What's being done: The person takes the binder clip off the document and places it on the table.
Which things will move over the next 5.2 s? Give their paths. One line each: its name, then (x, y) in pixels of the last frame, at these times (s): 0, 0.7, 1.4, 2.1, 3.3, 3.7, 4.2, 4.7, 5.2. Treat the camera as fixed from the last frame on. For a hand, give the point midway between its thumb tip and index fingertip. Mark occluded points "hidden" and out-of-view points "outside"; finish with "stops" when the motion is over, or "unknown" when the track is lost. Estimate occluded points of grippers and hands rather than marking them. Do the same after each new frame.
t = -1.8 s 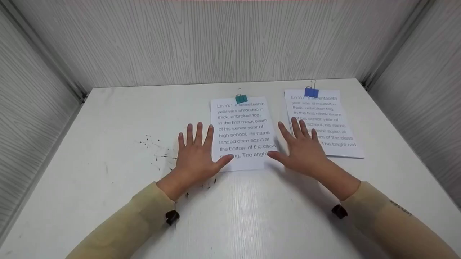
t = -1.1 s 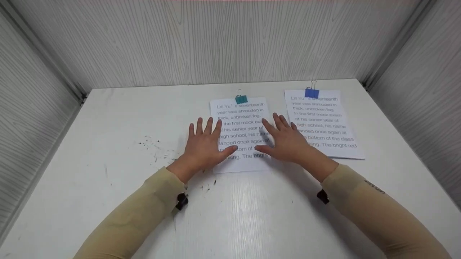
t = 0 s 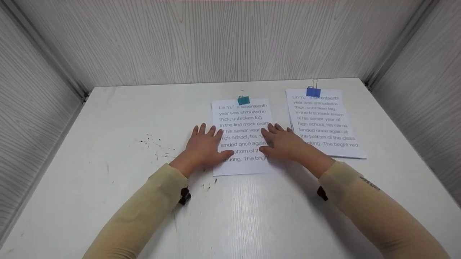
printed paper document: (244, 136) (245, 150) (246, 164) (247, 173) stops
teal binder clip: (243, 101) (244, 112) (244, 121) (244, 129) stops
left hand: (224, 137) (224, 153) (223, 167) (223, 178) stops
right hand: (258, 135) (259, 152) (260, 166) (261, 176) (261, 124) (261, 123) (263, 120) (262, 124) (259, 127)

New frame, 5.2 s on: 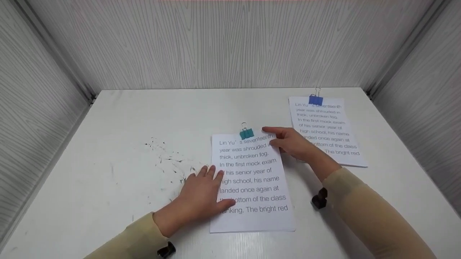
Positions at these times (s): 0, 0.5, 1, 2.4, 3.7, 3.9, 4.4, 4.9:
teal binder clip: (246, 133) (247, 131) (248, 127) (244, 129) (189, 118) (169, 126) (147, 139) (146, 142)
left hand: (225, 182) (225, 181) (223, 133) (242, 115) (184, 105) (164, 111) (144, 124) (144, 128)

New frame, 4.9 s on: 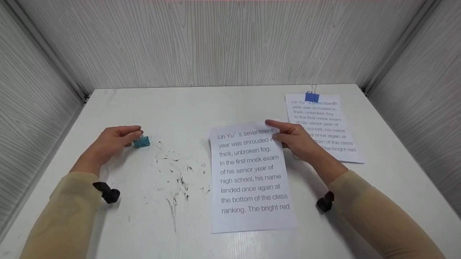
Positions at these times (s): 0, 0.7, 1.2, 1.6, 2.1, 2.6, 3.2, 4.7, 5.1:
printed paper document: (249, 171) (250, 170) (250, 172) (250, 172) (250, 172) (248, 171) (229, 161) (186, 161) (185, 162)
left hand: (139, 127) (137, 118) (185, 126) (215, 150) (230, 174) (228, 173) (209, 164) (166, 166) (165, 166)
right hand: (266, 126) (265, 126) (265, 128) (265, 145) (265, 171) (264, 172) (243, 162) unknown

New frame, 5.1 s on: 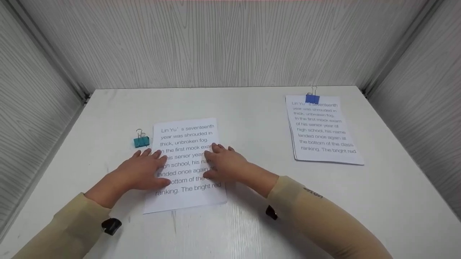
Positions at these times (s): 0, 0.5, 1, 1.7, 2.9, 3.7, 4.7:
printed paper document: (322, 128) (322, 128) (322, 128) (320, 128) (319, 128) (306, 132) (277, 143)
blue binder clip: (313, 99) (313, 99) (313, 99) (313, 99) (313, 98) (300, 101) (271, 109)
left hand: (165, 167) (181, 151) (247, 135) (293, 155) (298, 163) (285, 168) (255, 187)
right hand: (202, 160) (250, 143) (306, 137) (326, 149) unknown

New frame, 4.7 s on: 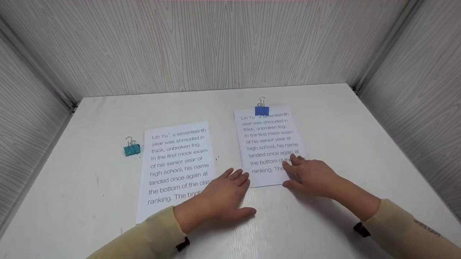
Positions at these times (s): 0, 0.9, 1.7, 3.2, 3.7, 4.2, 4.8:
printed paper document: (269, 145) (256, 158) stops
blue binder clip: (261, 111) (247, 121) stops
left hand: (249, 190) (235, 213) (234, 213) (225, 123) stops
right hand: (282, 170) (268, 187) stops

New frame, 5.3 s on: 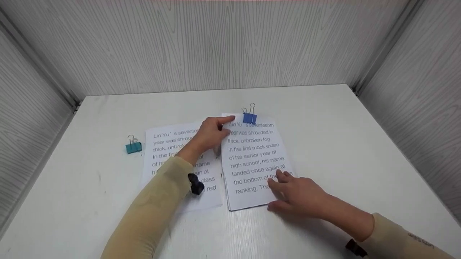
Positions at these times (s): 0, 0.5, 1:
printed paper document: (256, 159) (260, 164) (264, 173)
blue binder clip: (249, 118) (254, 119) (261, 124)
left hand: (230, 120) (232, 123) (237, 128)
right hand: (266, 189) (282, 140) (282, 102)

